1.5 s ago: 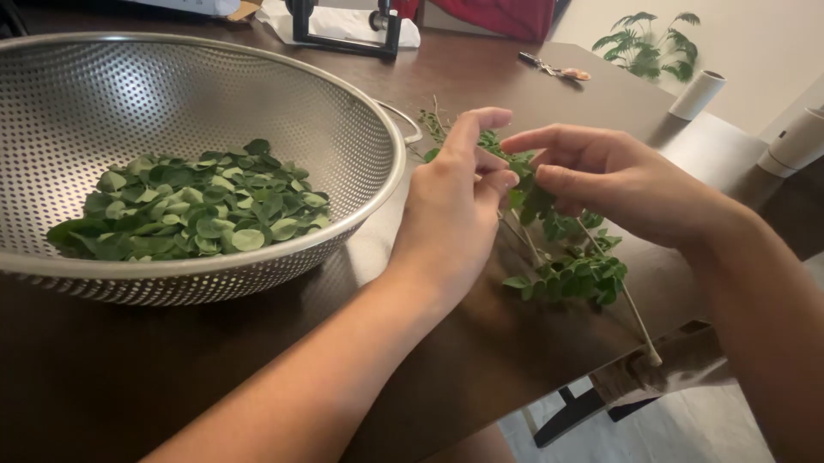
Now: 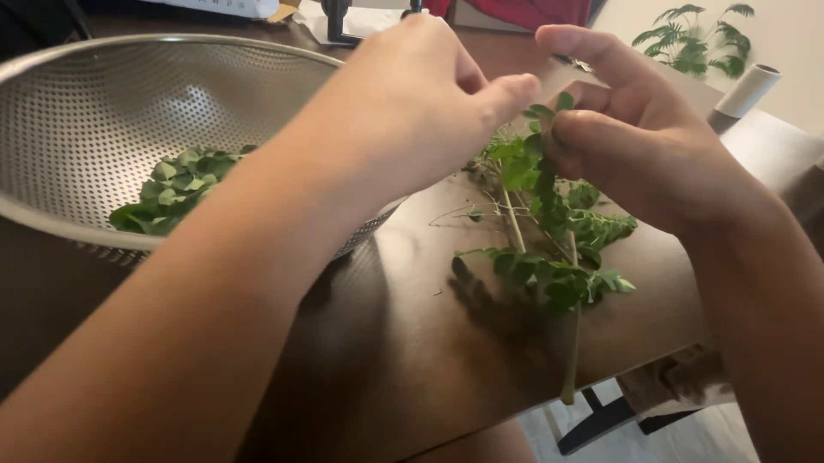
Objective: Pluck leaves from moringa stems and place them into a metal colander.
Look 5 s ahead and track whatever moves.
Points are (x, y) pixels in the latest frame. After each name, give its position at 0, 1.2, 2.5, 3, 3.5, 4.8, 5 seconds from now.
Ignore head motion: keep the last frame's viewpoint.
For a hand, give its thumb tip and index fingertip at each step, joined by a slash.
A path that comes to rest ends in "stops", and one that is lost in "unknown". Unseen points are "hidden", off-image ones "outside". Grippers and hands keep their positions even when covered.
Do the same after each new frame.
leafy moringa sprig: (551, 225) (555, 235) (557, 247) (563, 242) (546, 241) (547, 206) (536, 213)
left hand: (523, 92)/(479, 110) (392, 78)/(351, 72) (528, 79)/(488, 81) (535, 134)/(517, 132) (517, 127)/(498, 128) (354, 91)/(360, 72) (539, 103)/(492, 108)
right hand: (573, 124)/(544, 40) (563, 156)/(539, 84) (541, 168)/(529, 92) (589, 143)/(563, 82) (531, 190)/(522, 174) (569, 127)/(567, 131) (561, 122)/(566, 121)

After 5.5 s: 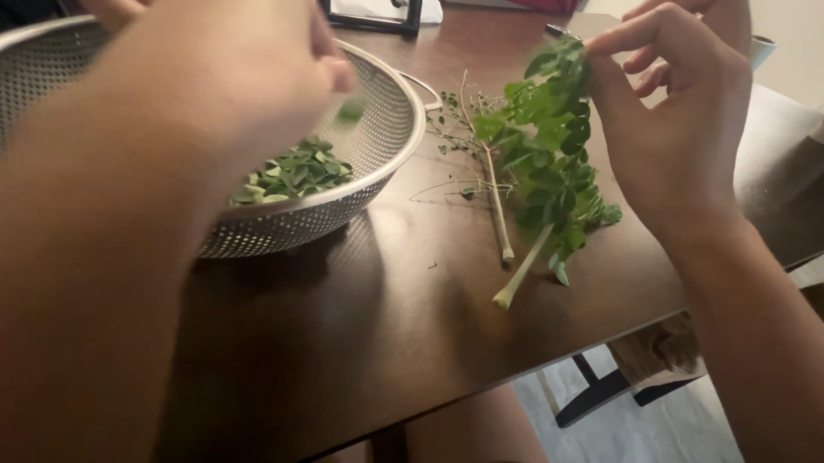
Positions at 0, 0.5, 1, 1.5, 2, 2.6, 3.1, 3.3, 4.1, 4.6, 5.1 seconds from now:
leafy moringa sprig: (551, 161) (516, 161) (498, 160) (485, 166) (472, 170) (475, 188) (466, 189) (474, 188) (496, 157) (505, 155) (492, 138)
left hand: (358, 59)/(342, 49) (486, 81)/(466, 81) (331, 75)/(319, 66) (458, 85)/(453, 80) (276, 83)/(316, 82) (451, 89)/(443, 73) (436, 53)/(424, 41) (412, 40)/(413, 31) (432, 20)/(386, 28) (461, 70)/(437, 55) (491, 37)/(465, 43)
right hand: (589, 60)/(598, 66) (555, 71)/(560, 67) (537, 69)/(538, 79) (530, 84)/(528, 85) (486, 72)/(495, 80) (515, 106)/(507, 108) (500, 101)/(502, 105) (514, 95)/(513, 99) (541, 37)/(529, 40) (564, 25)/(553, 26) (550, 13)/(524, 8)

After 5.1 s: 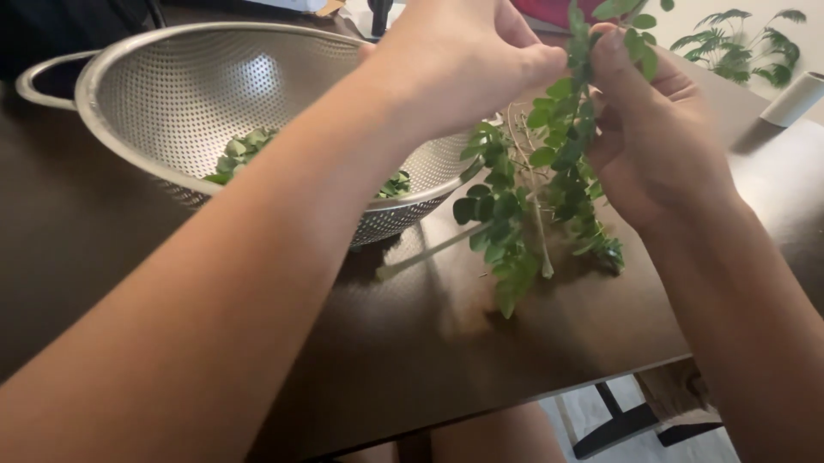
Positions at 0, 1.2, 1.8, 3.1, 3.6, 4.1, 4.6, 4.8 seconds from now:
leafy moringa sprig: (547, 161) (541, 164) (528, 166) (530, 170) (548, 174) (535, 105) outside (434, 36)
left hand: (558, 64)/(529, 67) (540, 45)/(518, 50) (548, 78)/(520, 81) (437, 38)/(412, 47) (503, 28)/(477, 45) (531, 109)/(486, 98) outside outside/(242, 8)
right hand: (619, 43)/(592, 37) (604, 47)/(582, 49) (589, 41)/(576, 33) (584, 57)/(572, 64) (635, 47)/(623, 55) unknown

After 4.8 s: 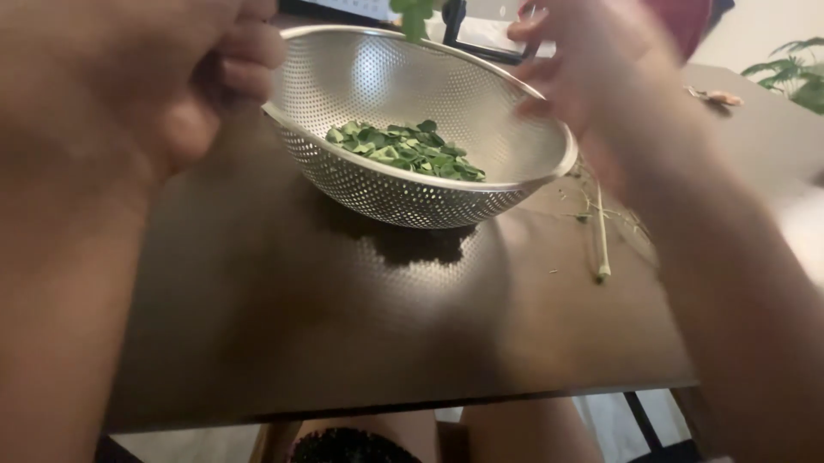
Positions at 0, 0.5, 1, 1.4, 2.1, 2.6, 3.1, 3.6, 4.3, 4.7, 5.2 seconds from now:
leafy moringa sprig: (415, 15) (450, 33) (441, 51) (435, 66) (381, 41) (420, 43) (416, 38) (455, 46) (467, 18) (500, 23) (422, 5)
perforated metal colander: (412, 126) (412, 126) (412, 126) (412, 126) (412, 126) (412, 126) (412, 126) (412, 126) (445, 171) (410, 170) (410, 170)
left hand: outside outside/(273, 16) (285, 15)/(264, 69) (312, 17)/(264, 61) (313, 40)/(317, 64) outside/(358, 5) (370, 3)/(357, 28) (364, 126)/(362, 132) outside/(447, 20) outside outside/(383, 6)
right hand: (533, 30)/(532, 21) (436, 46)/(433, 82) (512, 37)/(539, 43) (508, 27)/(434, 94) (497, 128)/(488, 143) (445, 107)/(430, 133) (479, 84)/(444, 93) (495, 72)/(465, 92) (519, 160)/(498, 163) (527, 99)/(493, 120) (491, 153)/(470, 159)

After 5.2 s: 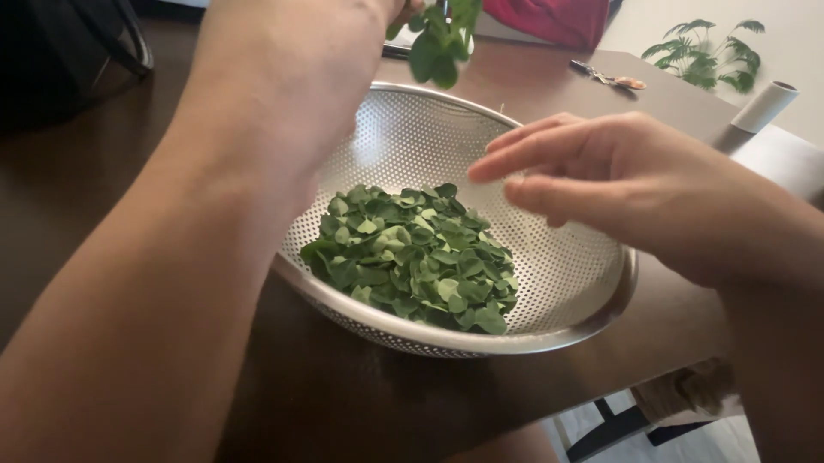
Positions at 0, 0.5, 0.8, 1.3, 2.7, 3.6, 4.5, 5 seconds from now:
leafy moringa sprig: (444, 36) (472, 52) (467, 51) (451, 63) (467, 81) (475, 87) (516, 92) (495, 85)
left hand: outside/(402, 36) outside/(432, 35) outside/(445, 36) (372, 45)/(348, 89) (441, 26)/(442, 88) (393, 69)/(364, 107) (398, 74)/(381, 122) (372, 87)/(365, 140)
right hand: (516, 196)/(491, 198) (514, 109)/(466, 120) (495, 74)/(453, 85) (514, 141)/(483, 136) (526, 46)/(499, 53) (526, 72)/(524, 62) (575, 92)/(542, 69) (564, 84)/(530, 101)

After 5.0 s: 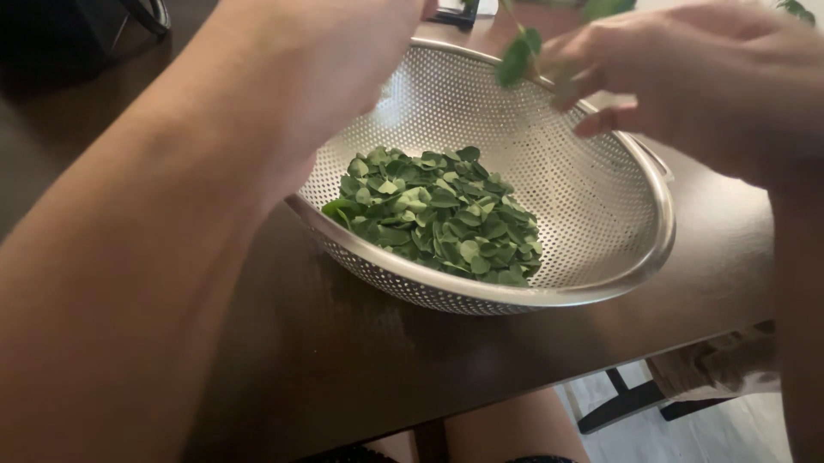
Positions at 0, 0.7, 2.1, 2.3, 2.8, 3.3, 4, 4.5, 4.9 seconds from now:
leafy moringa sprig: (528, 39) (512, 49) (582, 38) (535, 29) (521, 52) (570, 24) (515, 11) hidden hidden
left hand: (394, 44)/(386, 102) (450, 3)/(447, 80) outside/(455, 59) (430, 15)/(416, 79) (503, 162)/(478, 124) (434, 44)/(414, 107) outside/(436, 15) outside/(426, 25) outside/(416, 29)
right hand: (605, 38)/(564, 59) outside/(531, 17) outside/(516, 14) (553, 6)/(525, 34) outside/(506, 38) (607, 5)/(565, 24) outside/(519, 5) outside/(545, 16) (570, 77)/(533, 80)

